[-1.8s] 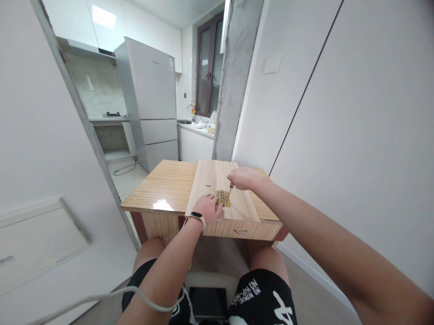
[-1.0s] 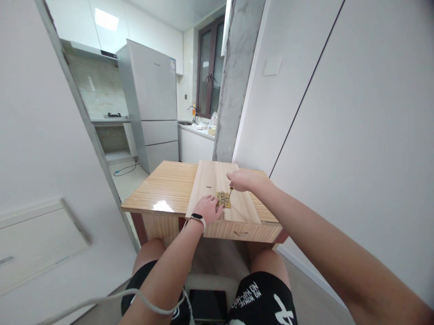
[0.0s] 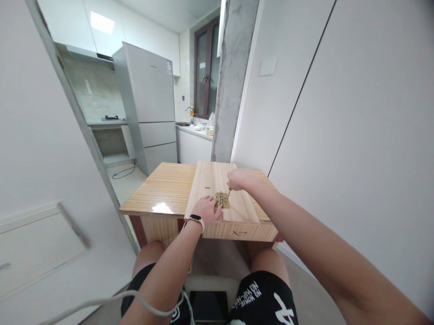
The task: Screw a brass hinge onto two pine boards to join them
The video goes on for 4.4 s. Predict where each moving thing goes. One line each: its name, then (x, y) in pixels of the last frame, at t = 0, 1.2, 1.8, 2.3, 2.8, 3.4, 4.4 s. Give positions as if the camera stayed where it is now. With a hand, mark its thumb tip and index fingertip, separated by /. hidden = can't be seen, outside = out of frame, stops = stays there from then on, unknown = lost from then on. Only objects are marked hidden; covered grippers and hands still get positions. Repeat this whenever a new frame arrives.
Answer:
yellow and black screwdriver: (230, 189) (254, 194) stops
small metal screw: (207, 188) (207, 188) (209, 192) (207, 192) (206, 191) (207, 187) (220, 198)
left hand: (221, 206)/(219, 206) (205, 189)/(208, 189) (205, 190)/(207, 192) (203, 190)/(205, 191) (203, 187)/(204, 188) (204, 185)/(205, 187) (220, 198)/(222, 200)
right hand: (229, 186)/(231, 181) (252, 191)/(255, 195) (252, 192)/(255, 196) stops

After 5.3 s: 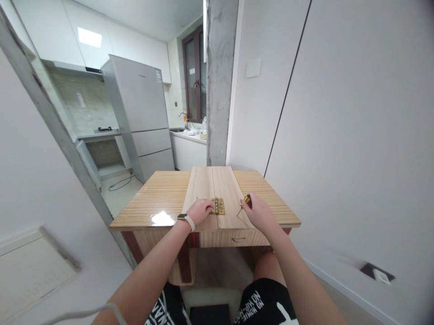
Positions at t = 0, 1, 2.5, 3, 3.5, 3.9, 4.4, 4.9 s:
yellow and black screwdriver: (245, 202) (224, 191) (214, 191) (210, 189) stops
right hand: (243, 201)/(247, 204) (221, 193)/(222, 191) (214, 193)/(212, 190) (207, 189)/(209, 185) (208, 185)/(204, 184) (205, 184)/(211, 184) (209, 183)/(208, 184) (209, 182)/(208, 182)

